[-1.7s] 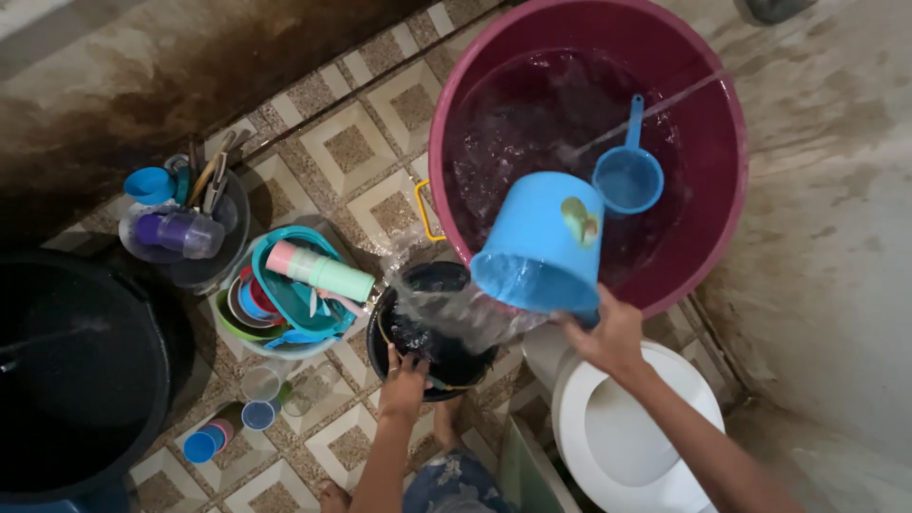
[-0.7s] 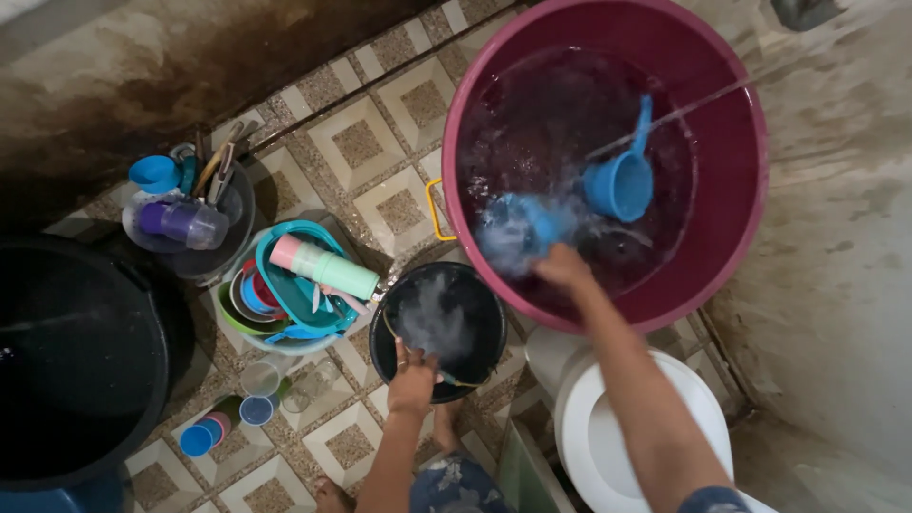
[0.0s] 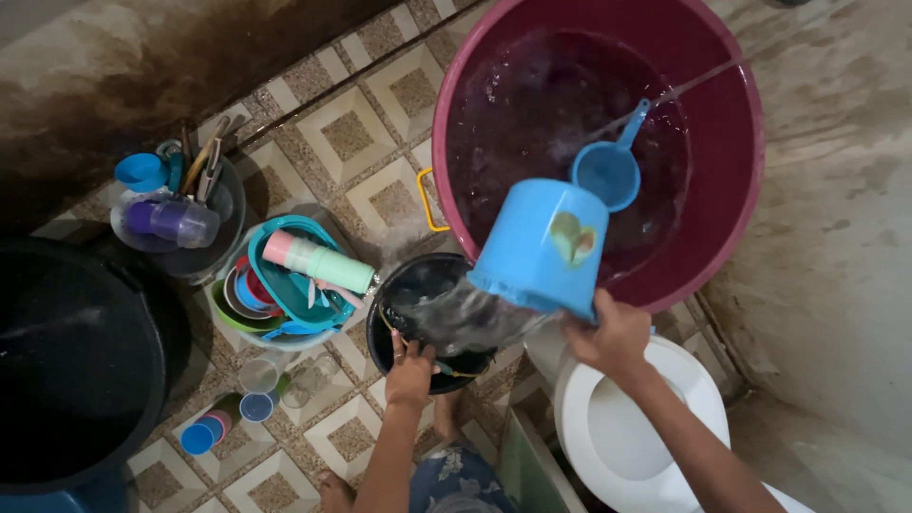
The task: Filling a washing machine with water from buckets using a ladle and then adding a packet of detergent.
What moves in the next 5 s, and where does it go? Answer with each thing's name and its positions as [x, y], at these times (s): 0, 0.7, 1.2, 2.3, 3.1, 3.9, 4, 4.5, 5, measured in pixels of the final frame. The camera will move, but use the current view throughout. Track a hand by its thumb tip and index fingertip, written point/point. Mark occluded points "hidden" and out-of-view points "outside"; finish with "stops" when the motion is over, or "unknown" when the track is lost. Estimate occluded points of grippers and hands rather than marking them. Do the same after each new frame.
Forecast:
large blue ladle with sticker: [542, 249] [533, 196] [538, 216] [550, 182] [538, 234] [557, 184] [550, 193] [531, 223] [546, 240]
left hand: [434, 370]/[431, 349] [433, 368]/[431, 348] [435, 365]/[432, 345] [433, 367]/[429, 351] [431, 371]/[425, 349] [428, 374]/[427, 357] [427, 375]/[424, 361] [431, 379]/[421, 355] [433, 394]/[427, 368]
right hand: [564, 313]/[581, 304] [557, 232]/[559, 233] [551, 259]/[558, 255] [567, 235]/[570, 231] [556, 300]/[570, 266] [585, 240]/[586, 241] [570, 243]/[578, 236] [550, 262]/[559, 261] [563, 305]/[592, 292]

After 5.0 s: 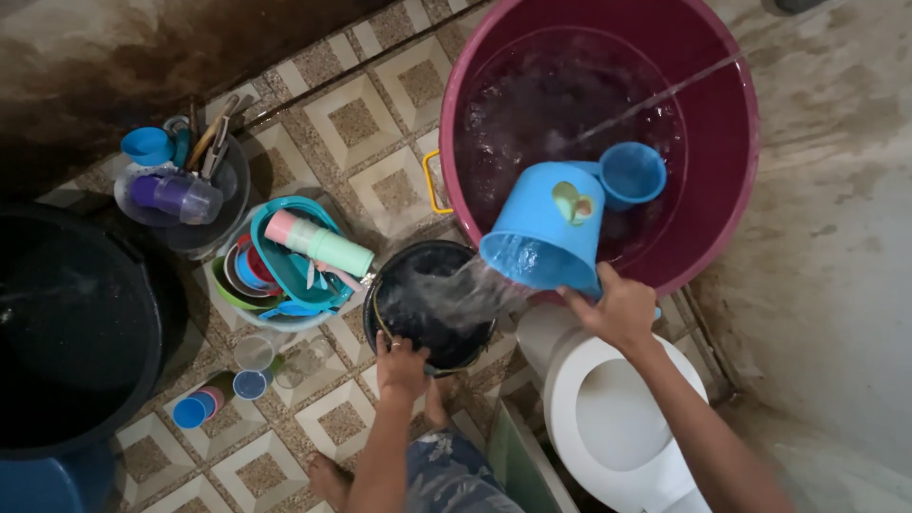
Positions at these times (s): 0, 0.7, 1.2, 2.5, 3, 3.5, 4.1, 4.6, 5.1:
black bucket with yellow handle: [430, 308] [431, 310] [409, 337] outside outside outside outside hidden hidden
left hand: [428, 376]/[424, 351] [423, 369]/[423, 354] [396, 391]/[402, 381] outside outside outside unknown
right hand: [561, 291]/[589, 281] [453, 350]/[448, 317] [414, 411]/[416, 402] outside outside outside outside unknown

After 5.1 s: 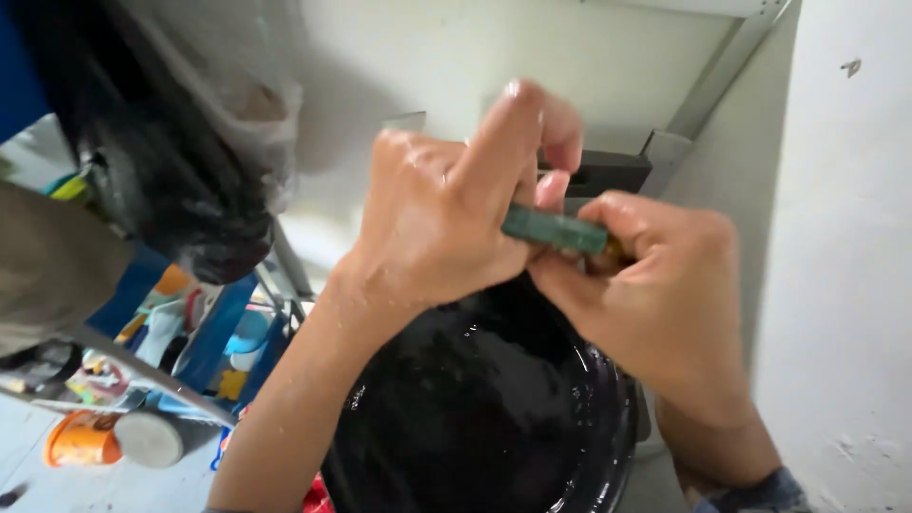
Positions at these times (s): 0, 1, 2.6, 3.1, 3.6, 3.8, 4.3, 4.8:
black bucket with yellow handle: [482, 399] [454, 313] [472, 362] [462, 355] [456, 360] [453, 362] [452, 372] [445, 383]
left hand: [549, 171]/[560, 139] [441, 334]/[453, 278] [306, 449]/[295, 464] [387, 315]/[376, 337] [376, 271]/[378, 293] [386, 246]/[386, 273] [421, 222]/[404, 243] [455, 212]/[459, 225]
right hand: [539, 244]/[573, 256] [524, 209]/[546, 205] [575, 294]/[561, 261] [568, 317]/[542, 307] [551, 335]/[542, 332] [554, 327]/[542, 328] [550, 338]/[543, 340] [555, 349]/[549, 357]

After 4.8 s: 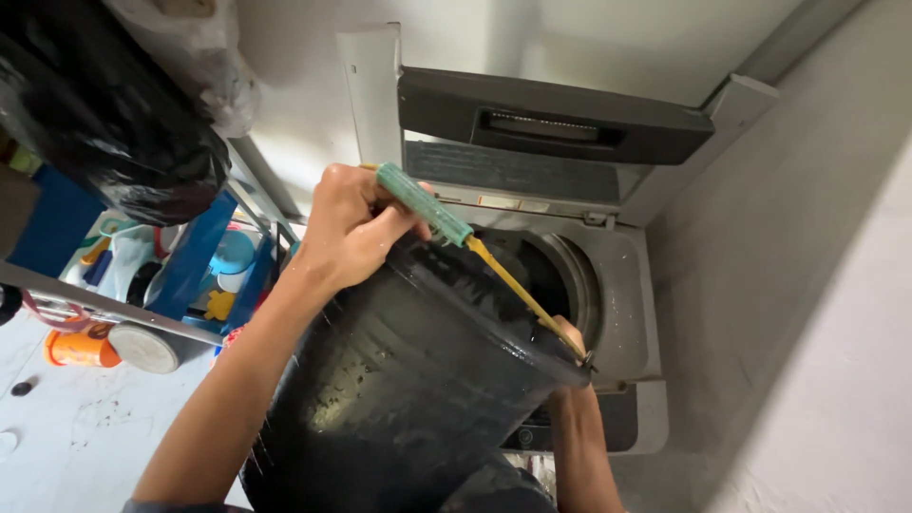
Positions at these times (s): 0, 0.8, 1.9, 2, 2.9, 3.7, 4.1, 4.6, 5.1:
black bucket with yellow handle: [413, 370] [415, 346] [371, 257] [360, 301] outside outside outside outside outside
left hand: [419, 198]/[425, 213] [484, 164]/[490, 169] [273, 61]/[257, 40] [283, 96]/[242, 53] outside outside outside outside outside
right hand: [547, 319]/[539, 327] [570, 313]/[556, 312] [439, 322]/[526, 311] [405, 399]/[501, 394] outside outside outside outside outside

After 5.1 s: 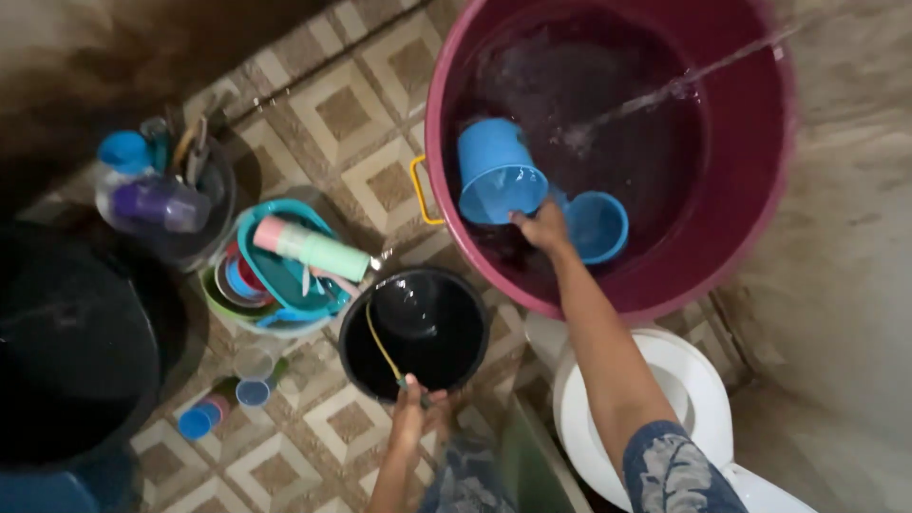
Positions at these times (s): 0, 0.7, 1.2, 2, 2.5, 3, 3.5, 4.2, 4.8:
large blue ladle with sticker: [500, 172] [501, 213] [504, 161] [520, 278] [528, 174] [524, 197] [491, 241] [553, 173] [521, 200]
left hand: [408, 375]/[425, 388] [410, 386]/[367, 353] [413, 382]/[380, 344] [415, 379]/[384, 341] [412, 386]/[370, 341] stops
right hand: [510, 214]/[526, 194] [537, 220]/[543, 218] [532, 209]/[535, 217] [549, 282]/[561, 280] [545, 212]/[555, 208] [546, 233]/[552, 244] [522, 290]/[530, 273] [579, 217]/[593, 205] [544, 238]/[548, 240]

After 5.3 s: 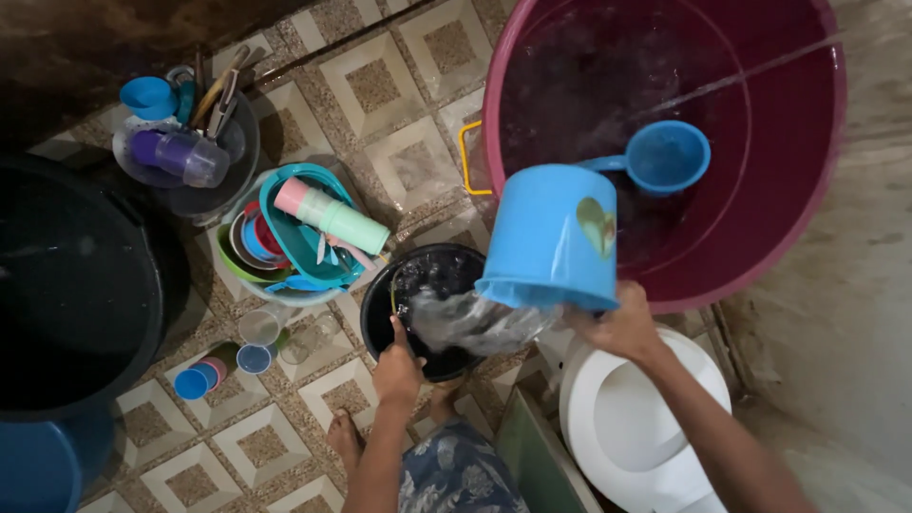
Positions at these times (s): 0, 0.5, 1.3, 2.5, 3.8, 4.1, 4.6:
large blue ladle with sticker: [553, 239] [576, 326] [546, 190] [582, 208] [550, 236] [545, 295] [560, 173]
right hand: [564, 314]/[566, 300] [579, 309]/[596, 290] [559, 226]/[575, 234] [588, 250]/[599, 240] [563, 314]/[566, 298] [563, 337]/[580, 318] [581, 220]/[593, 203]

